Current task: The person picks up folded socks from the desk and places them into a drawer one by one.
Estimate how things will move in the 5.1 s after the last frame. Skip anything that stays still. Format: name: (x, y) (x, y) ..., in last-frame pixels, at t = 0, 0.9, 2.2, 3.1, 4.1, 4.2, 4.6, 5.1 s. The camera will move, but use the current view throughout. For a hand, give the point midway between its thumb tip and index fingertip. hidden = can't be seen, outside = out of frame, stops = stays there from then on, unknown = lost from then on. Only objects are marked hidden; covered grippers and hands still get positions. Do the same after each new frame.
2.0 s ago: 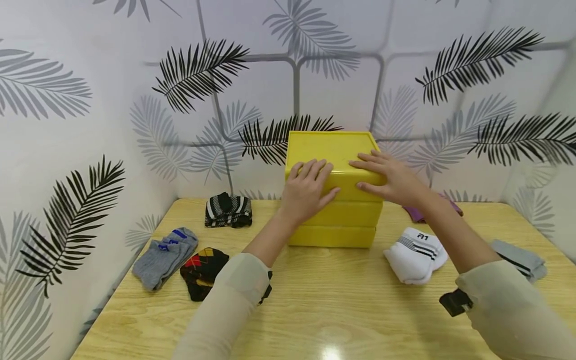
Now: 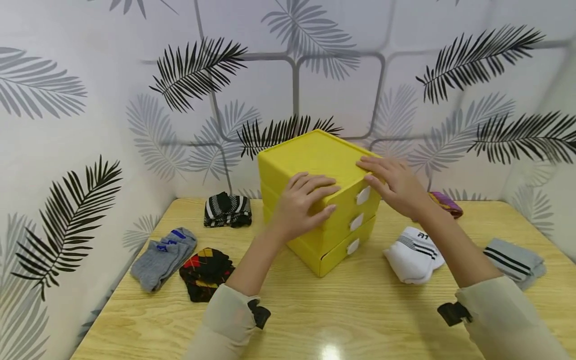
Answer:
yellow three-drawer cabinet: (320, 190) (328, 191) (323, 183) (324, 177) stops
yellow drawer with white handle: (357, 198) (340, 204) (325, 194) (326, 194) (327, 194) (327, 197) (329, 202) (330, 207)
yellow drawer with white handle: (352, 225) (339, 235) (324, 222) (303, 223) (303, 223) (303, 223) (303, 223) hidden
left hand: (336, 195) (319, 199) (307, 165) unknown
right hand: (356, 172) (354, 190) (341, 184) (332, 190) (321, 191) (321, 194) (322, 202) (324, 212)

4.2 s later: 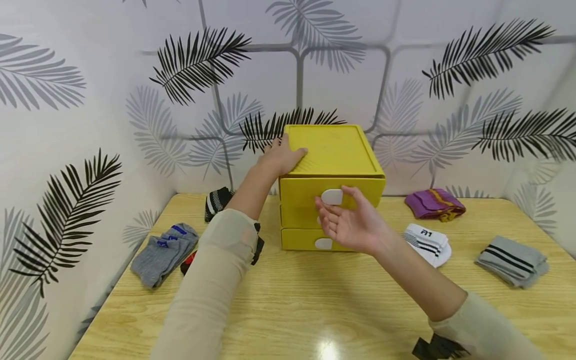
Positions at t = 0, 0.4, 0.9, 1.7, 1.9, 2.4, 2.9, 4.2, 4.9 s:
yellow drawer with white handle: (332, 193) (334, 198) (335, 203) (339, 215) (342, 218) (343, 223) (343, 230) (343, 235) (343, 235)
right hand: (326, 190) (327, 198) (330, 208) (335, 228) (338, 235) (339, 244) (338, 256) (415, 253) (408, 233)

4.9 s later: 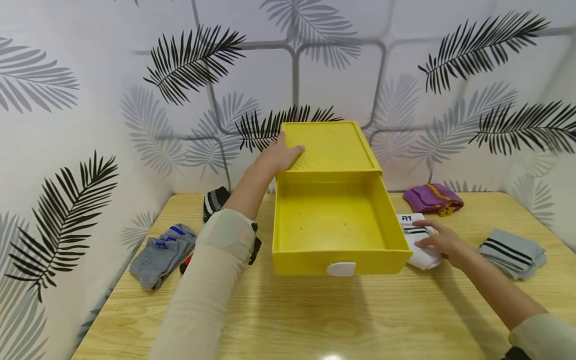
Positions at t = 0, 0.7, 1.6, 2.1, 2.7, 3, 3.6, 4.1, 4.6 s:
white socks with black stripes: (419, 242) (419, 240) (425, 208) (432, 187) (405, 189) (379, 196) (328, 212) (313, 216) (311, 219)
right hand: (406, 229) (407, 227) (421, 196) (431, 175) (407, 175) (383, 182) (334, 197) (320, 205) (317, 211)

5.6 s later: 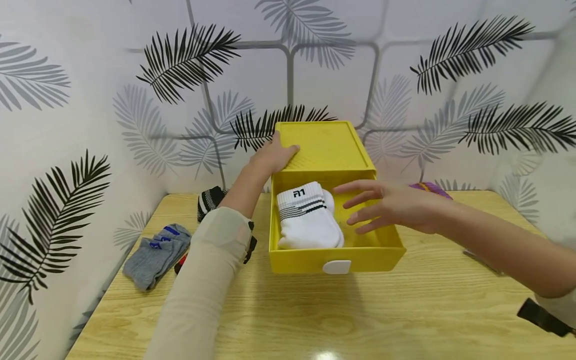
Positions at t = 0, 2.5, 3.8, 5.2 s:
gray socks with black stripes: (483, 263) (491, 245) (465, 207) (394, 190)
right hand: (341, 203) (479, 231) (464, 195) (399, 176)

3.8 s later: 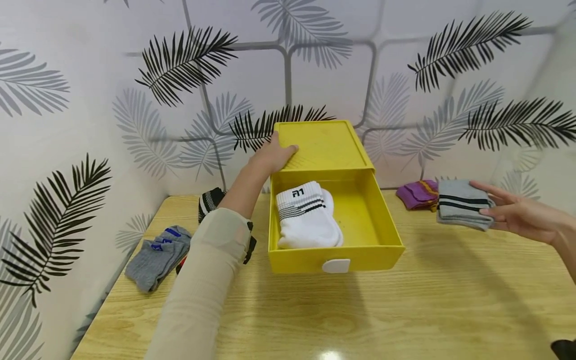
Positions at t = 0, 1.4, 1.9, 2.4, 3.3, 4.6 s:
gray socks with black stripes: (464, 204) (391, 188) (354, 205) (351, 210) (352, 216) (352, 216)
right hand: (464, 192) (397, 174) (360, 192) (354, 200) (382, 188) (325, 259)

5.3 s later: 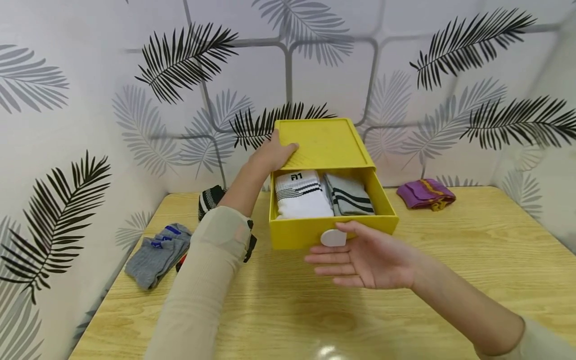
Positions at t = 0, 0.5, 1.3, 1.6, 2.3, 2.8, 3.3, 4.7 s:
yellow drawer with white handle: (333, 222) (330, 202) (324, 184) stops
yellow drawer with white handle: hidden (298, 217) (298, 217) (298, 217) (321, 211) (320, 220) (323, 228) (328, 251)
right hand: (323, 233) (319, 212) (314, 187) (312, 191) (312, 210) (313, 220) (316, 238) (320, 282)

